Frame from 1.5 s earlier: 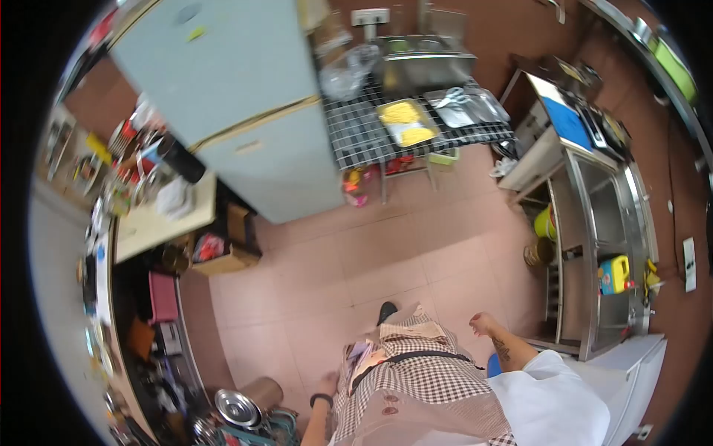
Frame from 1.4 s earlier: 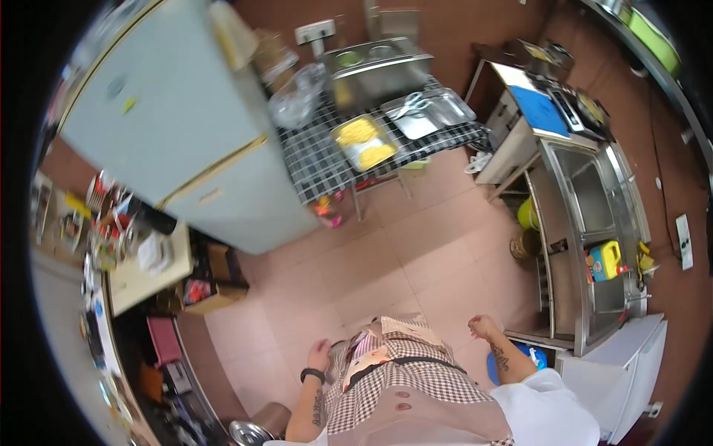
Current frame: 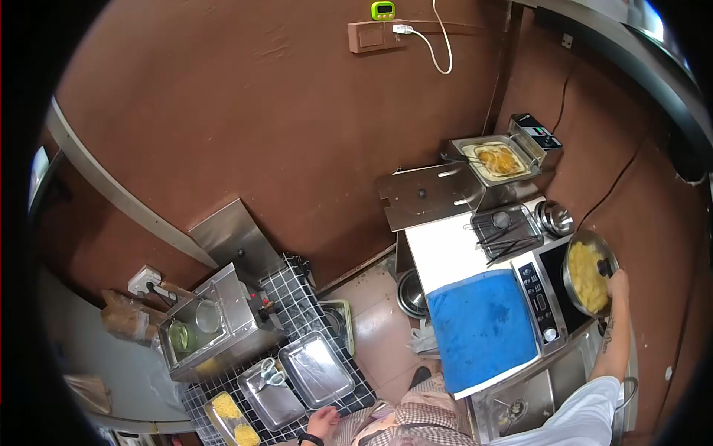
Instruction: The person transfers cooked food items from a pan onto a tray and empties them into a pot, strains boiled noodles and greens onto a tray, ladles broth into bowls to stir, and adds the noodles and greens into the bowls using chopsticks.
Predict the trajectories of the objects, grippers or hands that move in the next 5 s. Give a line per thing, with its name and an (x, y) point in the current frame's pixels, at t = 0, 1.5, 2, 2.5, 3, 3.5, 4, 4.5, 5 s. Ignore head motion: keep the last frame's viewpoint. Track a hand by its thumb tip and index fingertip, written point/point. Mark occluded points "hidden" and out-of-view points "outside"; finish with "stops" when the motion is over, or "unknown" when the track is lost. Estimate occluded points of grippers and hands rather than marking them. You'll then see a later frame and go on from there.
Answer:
large steel tray: (316, 369) (317, 369) (446, 318) (529, 313) (537, 315) (532, 317) (533, 318) (536, 316) (529, 316)
glass pan lid: (593, 272) (512, 305) stops
metal tongs: hidden (312, 372) (603, 285) (610, 285) (585, 321) (622, 305) (615, 296) (593, 322) (618, 299)
portion of tofu puffs and fish balls: hidden hidden hidden hidden (564, 301) (540, 312) stops
left hand: (334, 410)/(336, 408) (322, 411)/(313, 402) (412, 372)/(411, 350) (502, 347)/(501, 330) (512, 343)/(511, 331) (506, 350)/(506, 330) (506, 350)/(506, 332) (507, 350)/(509, 334) (502, 352)/(500, 329)
right hand: (609, 282)/(620, 270) (335, 387)/(329, 375) (610, 307)/(612, 303) (622, 304)/(619, 299) (605, 334)/(603, 326) (634, 321)/(634, 317) (629, 313)/(628, 308) (611, 337)/(609, 327) (631, 315)/(631, 307)

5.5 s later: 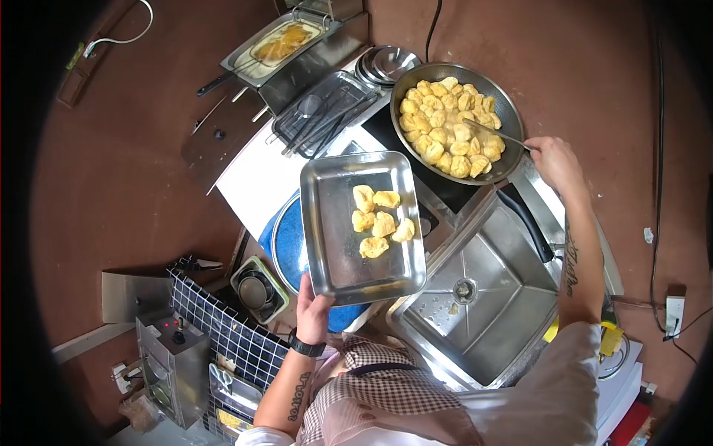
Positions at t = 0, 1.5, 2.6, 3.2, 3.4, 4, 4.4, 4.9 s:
metal tongs: (498, 134) (502, 135) (495, 127) (509, 151) (522, 162) (509, 159) (512, 163) (516, 159)
portion of tofu puffs and fish balls: (380, 221) (386, 234) stops
right hand: (537, 152)/(531, 144) (531, 150)/(528, 142) (527, 142)/(520, 137) (534, 168)/(530, 158) (543, 185)/(538, 172) (540, 169)/(534, 163) (547, 181)/(540, 166) (546, 173)/(539, 161)

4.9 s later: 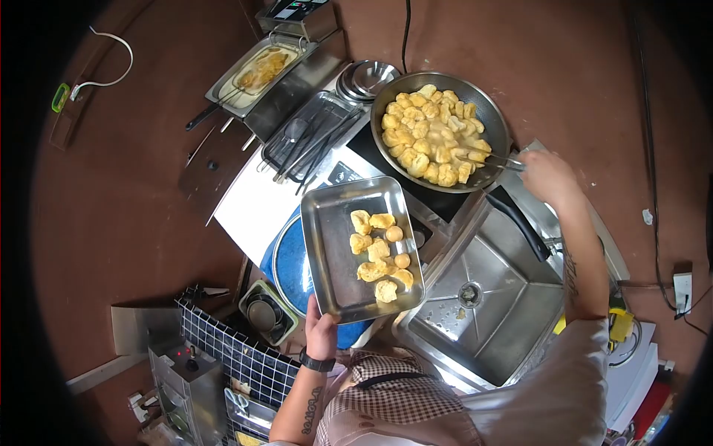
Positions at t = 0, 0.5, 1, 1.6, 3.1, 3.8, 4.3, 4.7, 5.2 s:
large steel tray: (362, 250) (364, 251) (362, 251) (361, 247) (216, 372) (225, 377) (254, 423) outside outside
glass pan lid: (291, 263) (291, 263) (291, 263) (291, 263) (407, 146) (441, 128) (431, 141) stops
metal tongs: (500, 162) (501, 155) (508, 154) (496, 179) (433, 133) (449, 112) (271, 329) (222, 395) (203, 395)
portion of tofu puffs and fish balls: (380, 254) (382, 255) (380, 254) (379, 251) (227, 367) (232, 368) (254, 414) outside outside
left hand: (334, 317)/(327, 291) (337, 318)/(329, 293) (334, 317)/(327, 291) (334, 314)/(326, 288) (243, 419)/(227, 405) (256, 421)/(241, 408) outside/(280, 445) outside outside
right hand: (532, 172)/(525, 160) (537, 169)/(529, 159) (535, 173)/(530, 162) (535, 203)/(527, 188) (442, 189)/(459, 156) (458, 143)/(470, 127) (264, 299)/(262, 294) (237, 421)/(232, 409) (168, 414)/(166, 408)

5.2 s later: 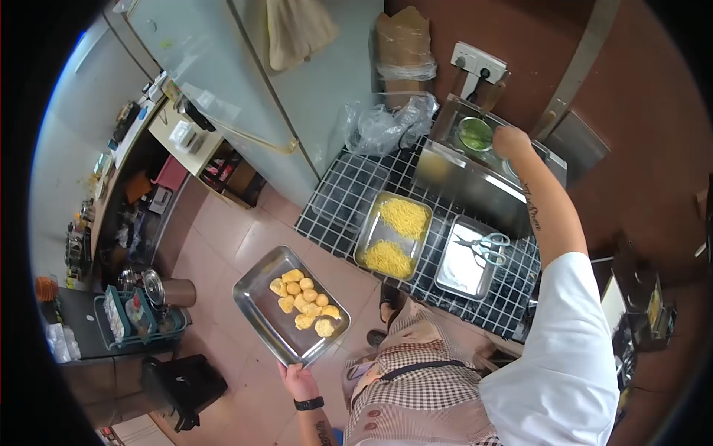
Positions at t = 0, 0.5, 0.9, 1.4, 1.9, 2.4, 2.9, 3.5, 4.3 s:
large steel tray: (291, 307) (298, 236) (309, 215) (305, 232) (294, 233) (289, 231) (286, 232) (288, 233) (292, 236)
metal tongs: (528, 229) (539, 199) (473, 278) (476, 271) stops
wood-handled strainer basket: (475, 134) (475, 134) (475, 134) (478, 137) (476, 136) (493, 123) (523, 99) (502, 131) (508, 126)
green leafy vegetables: (475, 139) (475, 139) (475, 139) (475, 142) (471, 141) (486, 122) (517, 97) (498, 125) (501, 121)
portion of tofu puffs and fish balls: (305, 301) (312, 235) (324, 217) (320, 233) (310, 233) (305, 233) (301, 233) (303, 234) (309, 238)
left hand: (298, 366)/(282, 347) (284, 296)/(278, 276) (285, 270)/(284, 250) (290, 291)/(280, 267) (279, 292)/(271, 267) (267, 290)/(263, 265) (264, 290)/(260, 268) (268, 293)/(264, 269) (271, 291)/(267, 267)
right hand: (503, 145)/(504, 143) (547, 211)/(549, 205) (466, 300)/(479, 302) (494, 98)/(502, 90) (500, 136)/(498, 142) (521, 158)/(517, 158) (522, 169)/(523, 165) (507, 181)/(510, 179) (509, 181)/(510, 179)

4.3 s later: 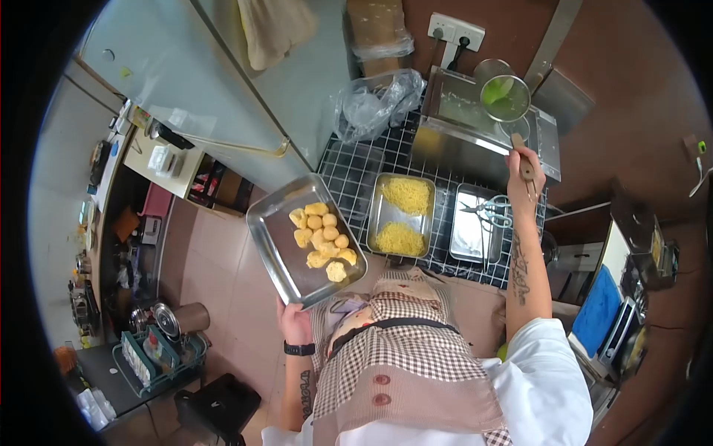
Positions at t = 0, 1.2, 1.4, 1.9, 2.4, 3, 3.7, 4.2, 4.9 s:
large steel tray: (305, 241) (305, 248) (309, 249) (312, 246) (317, 242) (314, 236) (318, 236) (325, 221) (330, 214)
wood-handled strainer basket: (502, 94) (378, 196) (378, 194) (377, 196) (378, 193) (483, 71) (465, 98) stops
green leafy vegetables: (497, 90) (420, 203) (411, 215) stops
portion of tofu puffs and fish balls: (323, 239) (322, 249) (324, 250) (327, 248) (332, 245) (330, 236) (334, 234) (342, 221) (346, 216)
left hand: (297, 301)/(286, 278) (293, 310)/(283, 285) (294, 312)/(284, 286) (297, 309)/(288, 283) (298, 306)/(291, 280) (303, 302)/(290, 276) (315, 300)/(300, 277) (320, 284)/(308, 260) (313, 279)/(309, 259)
right hand: (515, 150)/(514, 147) (435, 237)/(421, 236) (434, 237)/(420, 235) (436, 237)/(422, 237) (439, 236)/(429, 237) (535, 83)/(531, 86) (480, 58)/(484, 59) (567, 165)/(561, 167) (554, 181)/(553, 180)

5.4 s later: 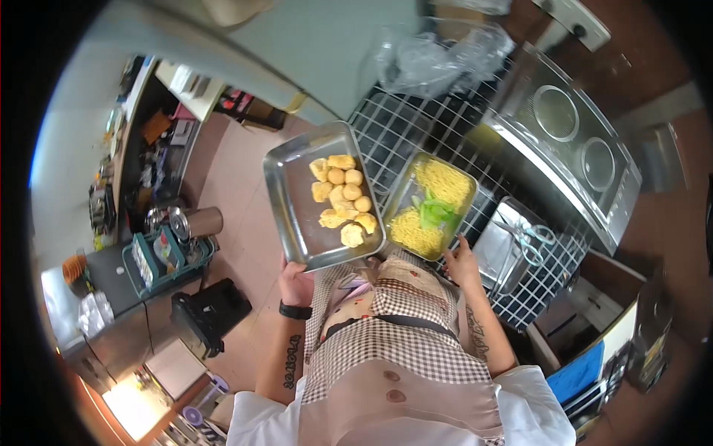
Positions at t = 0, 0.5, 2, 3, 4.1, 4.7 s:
large steel tray: (323, 196) (261, 215) (110, 139) (112, 77) (113, 69) (113, 66)
steel tray of noodles: (430, 206) (394, 213) (126, 93) (123, 80) stops
green leafy vegetables: (435, 211) (399, 216) (123, 93) (117, 77) stops
portion of tofu puffs and fish balls: (342, 198) (272, 210) (112, 134) (114, 74) (115, 69) (117, 67)
left hand: (300, 266)/(298, 240) (257, 270)/(252, 252) (108, 158)/(109, 156) (111, 90)/(110, 89) (113, 83)/(110, 82) (114, 81)/(110, 79)
right hand: (453, 249)/(459, 239) (429, 248)/(433, 238) (141, 80)/(143, 78) (124, 51)/(125, 52) (114, 56)/(117, 56) (112, 55)/(115, 54)

